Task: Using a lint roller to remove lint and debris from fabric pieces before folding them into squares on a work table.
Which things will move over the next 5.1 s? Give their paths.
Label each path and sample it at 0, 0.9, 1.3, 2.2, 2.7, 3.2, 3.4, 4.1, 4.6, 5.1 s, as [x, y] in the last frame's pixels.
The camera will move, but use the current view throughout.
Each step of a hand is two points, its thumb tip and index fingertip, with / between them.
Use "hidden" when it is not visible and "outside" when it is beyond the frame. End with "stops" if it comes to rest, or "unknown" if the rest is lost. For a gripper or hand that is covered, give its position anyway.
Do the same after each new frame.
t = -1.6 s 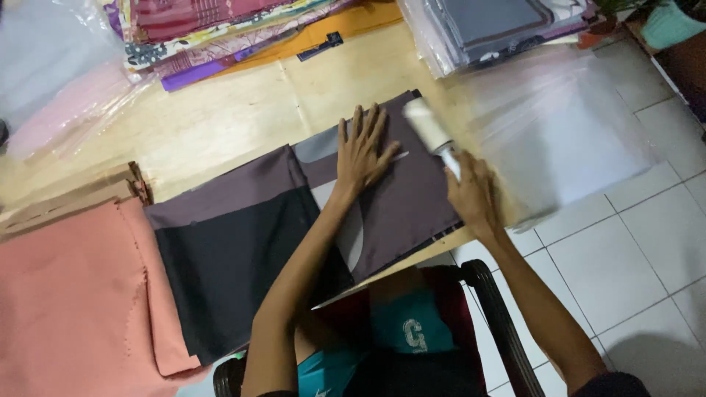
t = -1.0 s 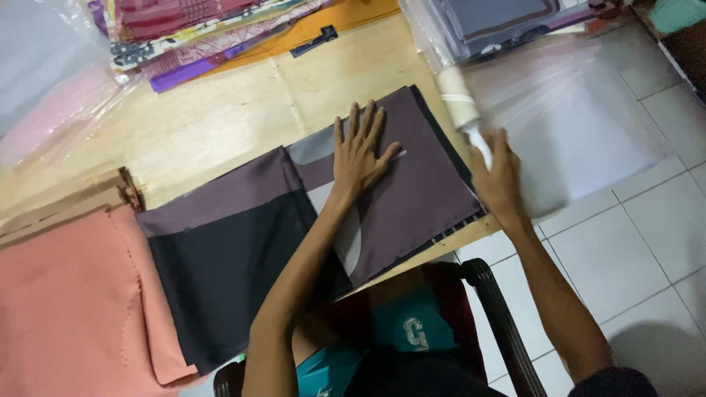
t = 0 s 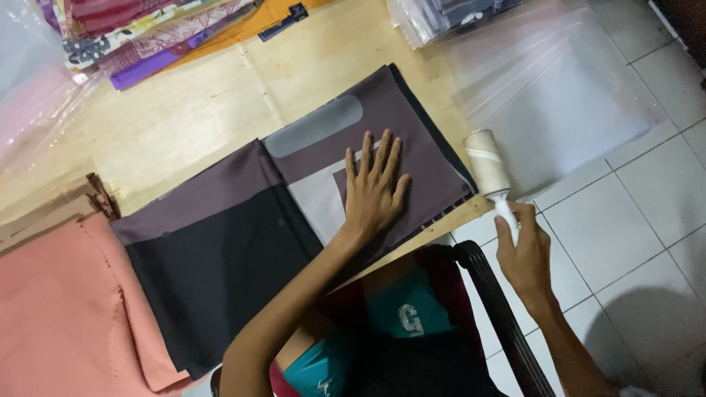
white lint roller: [492, 176] [492, 179] [482, 175] [488, 174] [420, 157] [443, 134] [462, 133] [473, 175] [396, 130] [429, 81]
left hand: [408, 176]/[400, 140] [431, 196]/[414, 149] [454, 270]/[443, 221] [419, 270]/[418, 225] [387, 183]/[367, 126] [385, 186]/[369, 131] [383, 185]/[367, 131] [386, 187]/[368, 131] [357, 144]/[341, 102] [348, 145]/[334, 108]
right hand: [499, 217]/[506, 209] [505, 226]/[513, 213] [495, 215]/[499, 206] [498, 212]/[503, 199] [440, 191]/[439, 179] [456, 168]/[460, 157] [477, 171]/[480, 158] [483, 210]/[489, 202] [419, 166]/[420, 150] [443, 118]/[448, 102]

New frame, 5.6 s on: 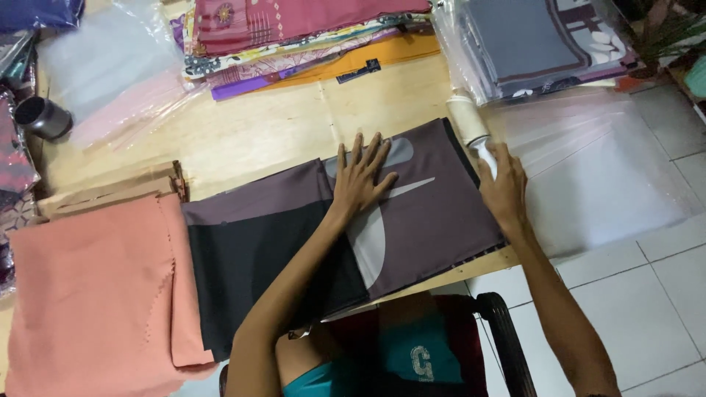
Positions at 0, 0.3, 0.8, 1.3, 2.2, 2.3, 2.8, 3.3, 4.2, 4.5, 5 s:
white lint roller: [472, 130] [442, 141] [463, 134] [352, 195] [367, 172] [405, 151] [425, 175] [408, 254] [558, 231] [565, 218] [535, 199]
left hand: [397, 175]/[391, 141] [398, 174]/[391, 141] [398, 170]/[391, 136] [332, 202]/[321, 176] [335, 202]/[320, 177] [336, 201]/[321, 176] [325, 207]/[303, 176] [352, 268]/[339, 236] [375, 259]/[360, 220] [429, 179]/[445, 143] [444, 121]/[452, 124]
right hand: [482, 160]/[488, 148] [454, 168]/[457, 156] [468, 164]/[474, 150] [373, 227]/[372, 212] [387, 204]/[383, 192] [419, 185]/[416, 172] [434, 215]/[445, 199] [423, 302]/[429, 284] [527, 269]/[544, 261] [528, 251]/[533, 248] [488, 237]/[514, 224]

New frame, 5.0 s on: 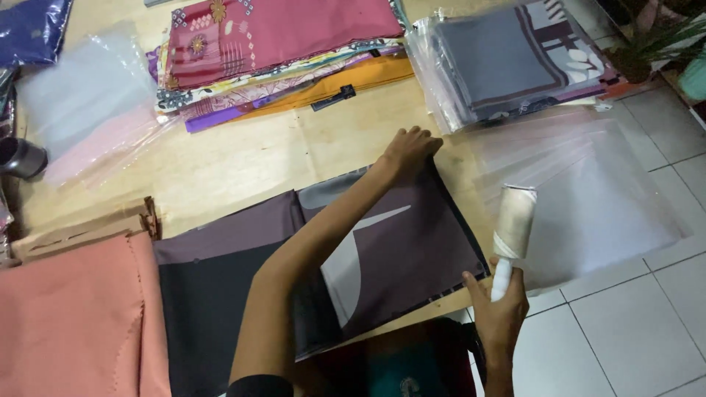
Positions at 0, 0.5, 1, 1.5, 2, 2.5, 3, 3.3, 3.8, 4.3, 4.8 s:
white lint roller: [512, 237] [513, 226] [463, 231] [364, 145] [394, 176] [433, 207] [206, 304] [174, 320] [147, 362] [278, 159] [279, 148]
black and mauve patterned fabric: [318, 265] [316, 266] [263, 300] [250, 330] [275, 301] [276, 302] [223, 318] [242, 298] [242, 295] [249, 294] [256, 289]
left hand: [421, 151]/[429, 154] [388, 142]/[408, 154] [287, 175]/[318, 166] [283, 218]/[306, 229] [265, 200]/[300, 197] [230, 190]/[257, 178] [147, 232]/[155, 237] [153, 252]/[156, 249] [148, 264]/[167, 260] [200, 360]/[169, 336] [191, 378]/[165, 353]
right hand: [465, 276]/[492, 263] [465, 269]/[492, 270] [412, 279]/[435, 271] [343, 226]/[356, 201] [378, 239]/[396, 228] [399, 273]/[414, 266] [226, 370]/[229, 334] [214, 360]/[217, 348] outside/[192, 381] [288, 211]/[297, 194] [289, 199]/[299, 187]

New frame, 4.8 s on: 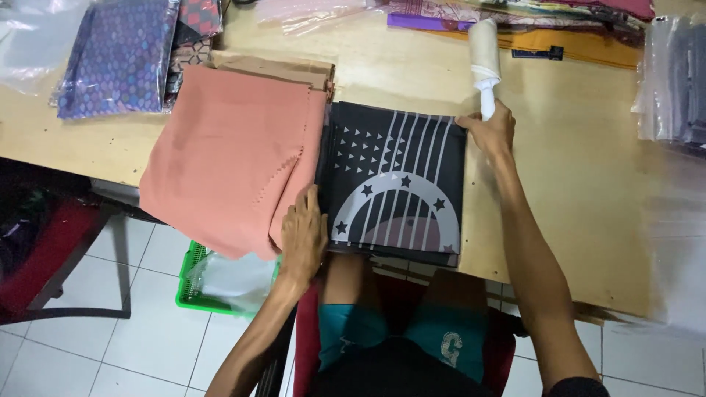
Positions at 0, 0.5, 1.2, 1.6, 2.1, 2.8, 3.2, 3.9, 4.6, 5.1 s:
white lint roller: [485, 66] [558, 36] [501, 49] [542, 161] [576, 145] [514, 180] [441, 208] [479, 166] [448, 170] [491, 124]
black and mauve patterned fabric: [392, 182] [439, 179] [462, 205] [465, 201] [480, 203] stops
left hand: [325, 218]/[317, 187] [368, 208]/[370, 184] [410, 254]/[390, 227] [395, 177]/[381, 177] [397, 183]/[385, 183] [395, 215]/[407, 189] [384, 233]/[395, 210] [381, 232]/[391, 210] [406, 226]/[423, 199] [402, 242]/[419, 212]
right hand: [461, 120]/[475, 113] [511, 98]/[531, 93] [498, 96]/[506, 88] [531, 209]/[547, 204] [559, 199]/[571, 195] [519, 222]/[529, 219] [464, 247]/[469, 233] [500, 205]/[504, 188] [472, 202]/[473, 184] [507, 154]/[512, 138]

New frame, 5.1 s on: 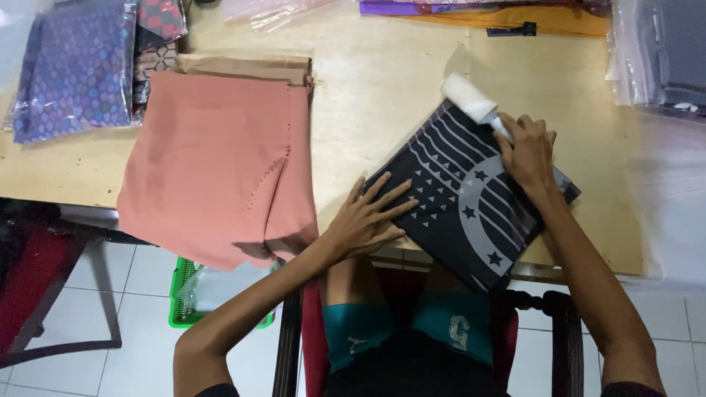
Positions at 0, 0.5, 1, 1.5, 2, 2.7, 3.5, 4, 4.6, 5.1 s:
white lint roller: [477, 106] [451, 186] [516, 229] [598, 200] [585, 143] [567, 205] [595, 195] [485, 285] [451, 131] [472, 107]
left hand: [405, 234]/[418, 202] [466, 137]/[483, 135] [455, 218]/[469, 181] [474, 248]/[498, 209] [563, 190]/[564, 175] [525, 290]/[544, 229] [515, 304]/[540, 260] [457, 219]/[462, 182] [406, 235]/[395, 196] [406, 251]/[393, 194]
right hand: [496, 134]/[499, 118] [473, 219]/[475, 203] [543, 278]/[546, 265] [573, 243]/[581, 241] [567, 184]/[576, 185] [591, 242]/[591, 238] [608, 231]/[607, 232] [509, 324]/[510, 300] [473, 149]/[479, 133] [488, 131]/[497, 117]

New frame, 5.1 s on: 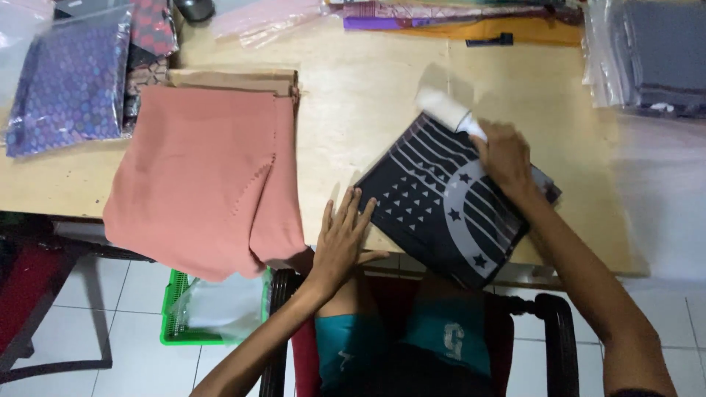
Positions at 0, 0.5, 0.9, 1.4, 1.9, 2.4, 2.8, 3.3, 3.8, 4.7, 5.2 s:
white lint roller: [452, 115] [418, 167] [382, 246] [465, 265] [519, 242] [535, 226] [511, 160] [523, 157] [511, 210] [538, 217] [525, 229]
left hand: [390, 257]/[376, 200] [413, 130]/[422, 124] [426, 164]/[431, 147] [422, 211]/[438, 182] [455, 252]/[466, 201] [464, 300]/[493, 258] [472, 169]/[482, 134] [464, 160]/[462, 124] [465, 161]/[461, 125] [472, 163]/[475, 120] [495, 306]/[527, 276]
right hand: [468, 137]/[477, 124] [437, 193]/[440, 175] [424, 270]/[416, 246] [496, 308]/[496, 276] [547, 285]/[550, 260] [557, 263]/[560, 243] [528, 197]/[532, 182] [526, 196]/[534, 183] [526, 248]/[529, 229] [563, 256]/[563, 236] [548, 267]/[546, 246]

